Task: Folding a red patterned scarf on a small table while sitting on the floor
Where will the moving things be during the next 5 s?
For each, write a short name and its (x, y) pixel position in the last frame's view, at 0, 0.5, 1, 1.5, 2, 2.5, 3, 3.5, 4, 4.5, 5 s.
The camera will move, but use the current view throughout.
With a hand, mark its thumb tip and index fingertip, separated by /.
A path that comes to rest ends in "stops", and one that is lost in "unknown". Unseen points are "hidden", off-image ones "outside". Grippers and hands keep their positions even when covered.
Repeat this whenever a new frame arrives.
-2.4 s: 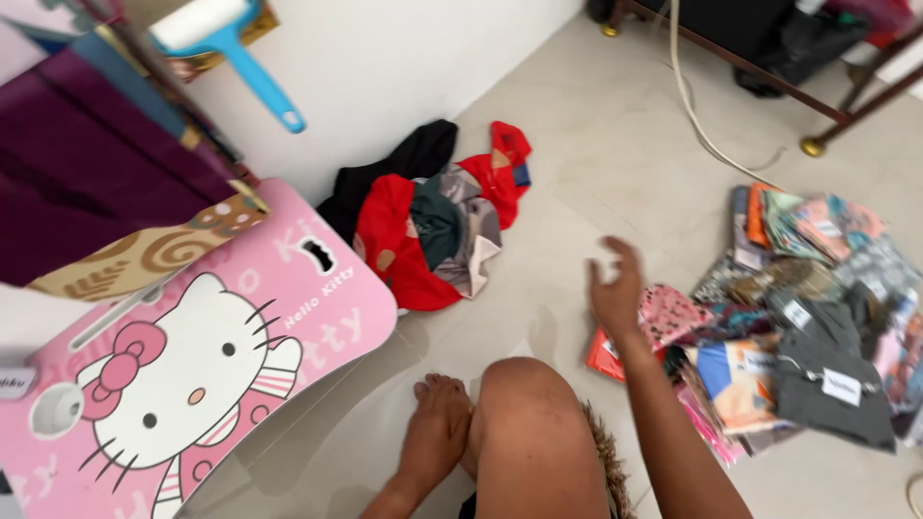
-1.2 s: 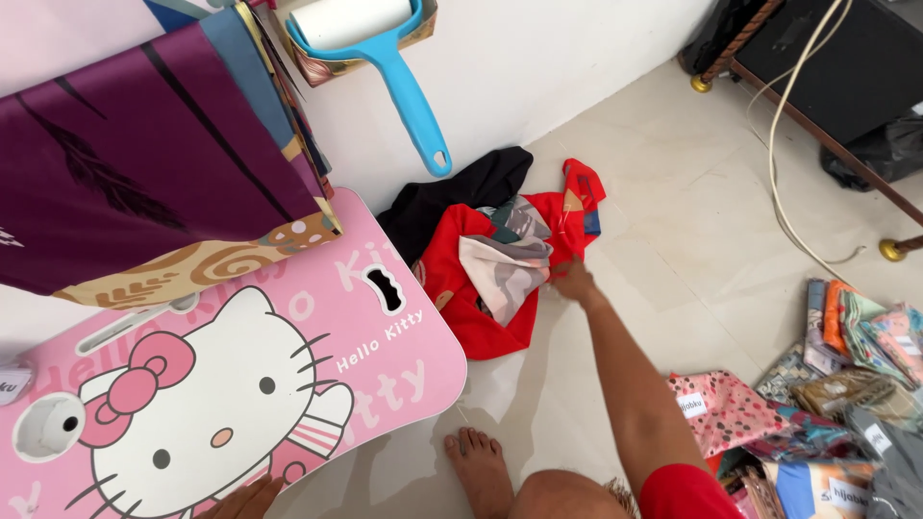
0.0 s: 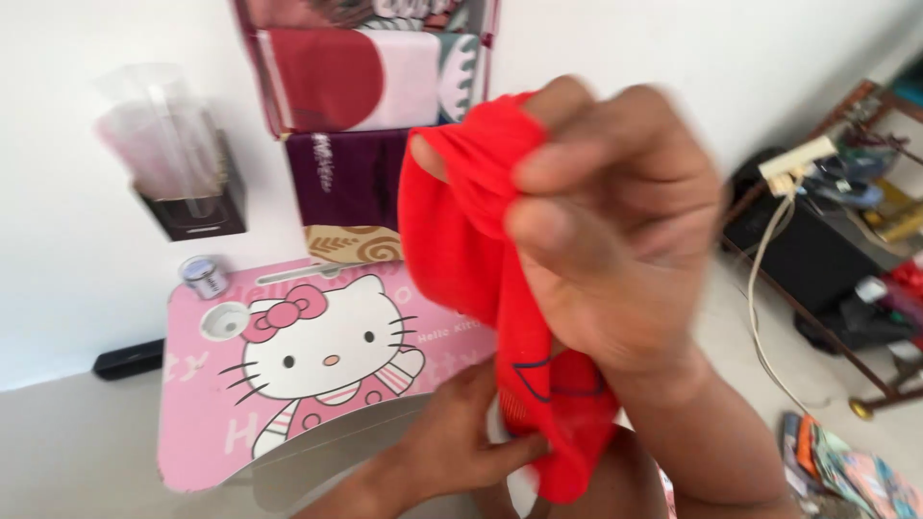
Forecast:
red patterned scarf: (512, 281) (414, 358) (435, 370) (436, 357) (433, 343) (432, 300) (447, 339) (433, 337) (439, 339) (439, 339) (445, 328)
left hand: (540, 442)/(530, 370) (352, 277)/(374, 308) (393, 329)/(389, 321) (344, 301)/(353, 306) (378, 315)/(376, 298) (296, 270)/(315, 274) (354, 257)/(383, 266) (365, 282)/(381, 288) (361, 281)/(382, 287) (369, 284)/(394, 295) (377, 317)/(387, 315)
right hand: (538, 212)/(575, 166) (497, 228)/(501, 207) (417, 278)/(414, 273) (392, 298)/(385, 298) (415, 246)/(418, 253) (533, 202)/(531, 212) (372, 315)/(378, 307) (399, 279)/(394, 250) (401, 298)/(381, 265) (392, 282)/(400, 282) (430, 251)/(431, 241)

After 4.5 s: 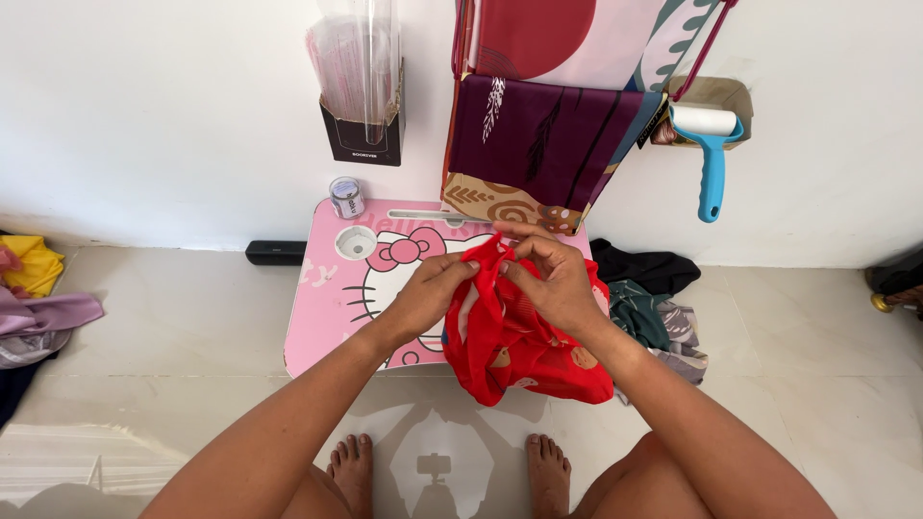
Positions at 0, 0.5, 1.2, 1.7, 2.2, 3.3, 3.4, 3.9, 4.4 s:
red patterned scarf: (519, 334) (529, 325) (531, 345) (537, 336) (538, 326) (533, 325) (530, 336) (539, 341) (570, 339)
left hand: (467, 261)/(485, 278) (464, 295)/(472, 296) (520, 298)/(529, 280) (503, 285)/(514, 267) (502, 278)/(509, 272) (504, 269)/(491, 216) (526, 288)/(516, 225) (518, 295)/(519, 317) (505, 396)/(489, 401)
right hand: (496, 265)/(503, 267) (545, 245)/(549, 236) (534, 275)/(533, 263) (533, 257)/(530, 248) (536, 238)/(534, 230) (547, 264)/(553, 237) (537, 278)/(537, 248) (558, 282)/(553, 261) (755, 256)/(757, 230)

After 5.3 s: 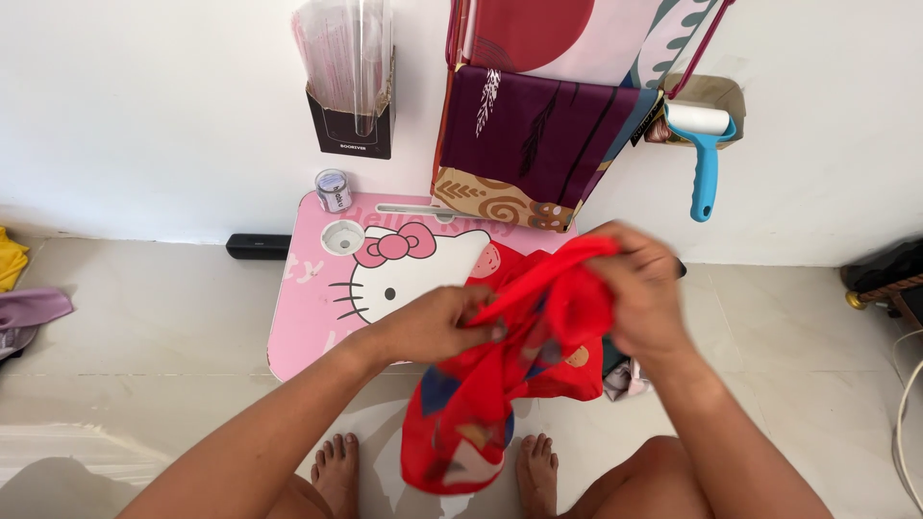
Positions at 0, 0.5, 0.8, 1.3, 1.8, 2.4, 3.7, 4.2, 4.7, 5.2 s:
red patterned scarf: (508, 353) (510, 309) (501, 381) (567, 315) (438, 359) (459, 354) (488, 339) (496, 350) (495, 353) (483, 349)
left hand: (491, 337)/(486, 326) (403, 227)/(416, 250) (524, 345)/(512, 328) (359, 255)/(376, 244) (310, 224)/(325, 168) (428, 286)/(481, 245) (476, 273)/(473, 276) (475, 284)/(496, 293) (481, 277)/(501, 274) (464, 254)/(489, 254)
right hand: (591, 258)/(584, 254) (634, 255)/(632, 230) (502, 341)/(494, 322) (768, 279)/(748, 256) unknown

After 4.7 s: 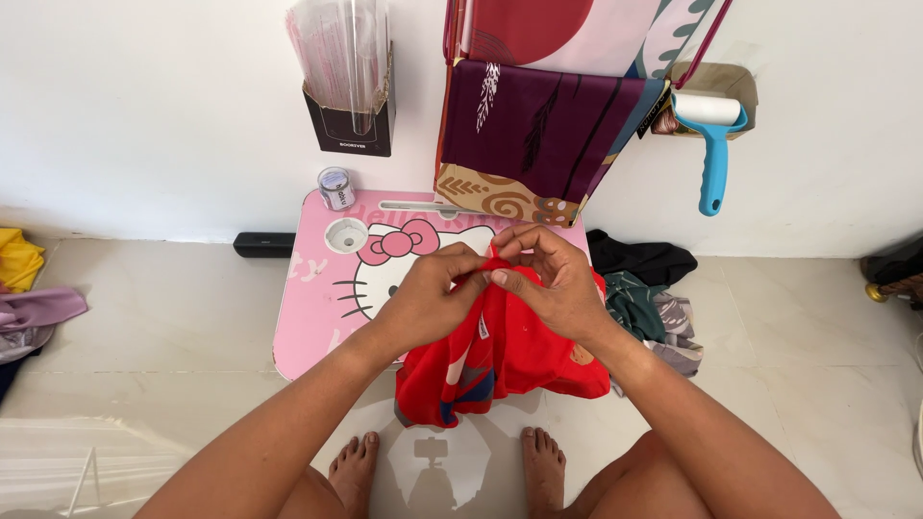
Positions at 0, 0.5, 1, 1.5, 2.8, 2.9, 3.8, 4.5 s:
red patterned scarf: (498, 350) (485, 347) (468, 331) (449, 328) (492, 343) (492, 345) (447, 358) (461, 380)
left hand: (482, 276)/(502, 272) (465, 252)/(490, 252) (421, 233)/(447, 236) (372, 201)/(405, 197) (486, 299)/(492, 288) (483, 283)/(488, 268) (383, 229)/(399, 213) (458, 278)/(489, 257)
right hand: (489, 274)/(496, 255) (466, 316)/(472, 302) (480, 332)/(490, 330) (470, 370)/(472, 363) (521, 300)/(515, 291) (507, 303)/(505, 287) (532, 367)/(526, 355) (515, 348)/(537, 335)

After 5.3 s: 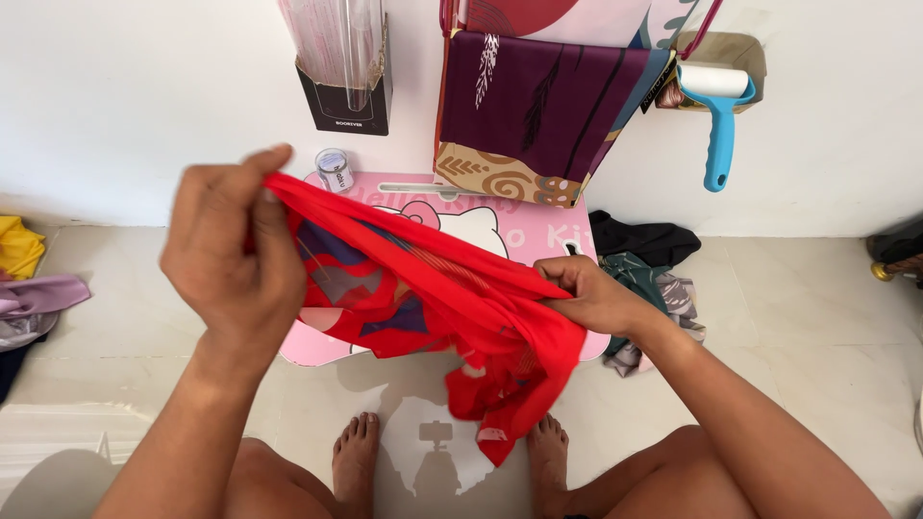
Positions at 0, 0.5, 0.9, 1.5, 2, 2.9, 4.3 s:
red patterned scarf: (440, 303) (425, 282) (475, 281) (479, 299) (465, 386) (378, 303) (432, 372)
left hand: (267, 190)/(283, 154) (235, 172)/(256, 142) (258, 180)/(272, 150) (348, 215)/(359, 195) (487, 293)/(492, 287) (136, 179)/(136, 166) (416, 303)/(435, 286)
right hand: (539, 307)/(541, 309) (567, 280)/(592, 288) (658, 251)/(680, 243) (639, 249)/(650, 243) (477, 325)/(486, 321) (597, 325)/(577, 319) (575, 315)/(563, 288)

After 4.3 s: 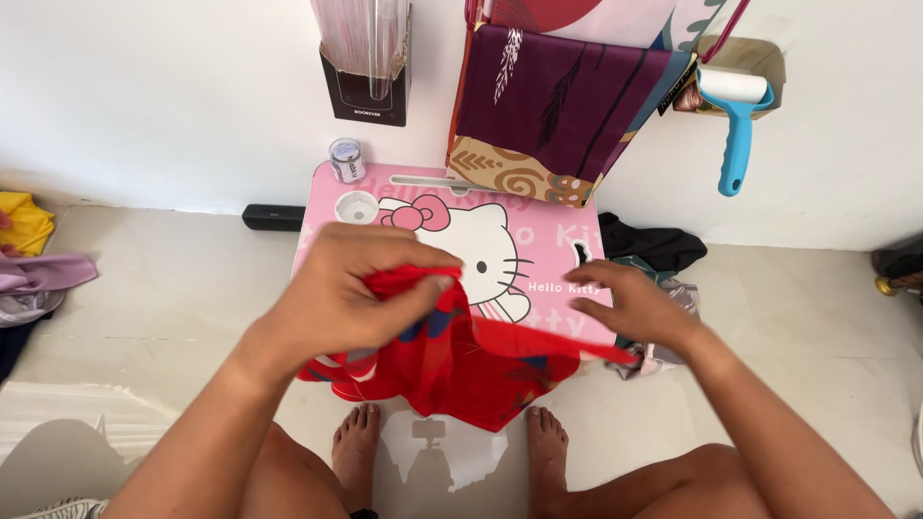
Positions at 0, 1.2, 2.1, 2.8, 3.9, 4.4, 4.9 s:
red patterned scarf: (447, 353) (467, 357) (443, 330) (429, 314) (419, 301) (422, 303) (477, 362)
left hand: (433, 284)/(454, 268) (471, 283)/(498, 263) (377, 261)/(398, 232) (327, 214)/(341, 193) (289, 183)/(295, 164) (303, 207)/(303, 182) (502, 307)/(519, 254)
right hand: (584, 309)/(573, 281) (484, 322)/(473, 305) (489, 335)/(482, 334) (516, 303)/(515, 303) (522, 298)/(534, 289) (531, 287)/(534, 260) (501, 301)/(502, 270)

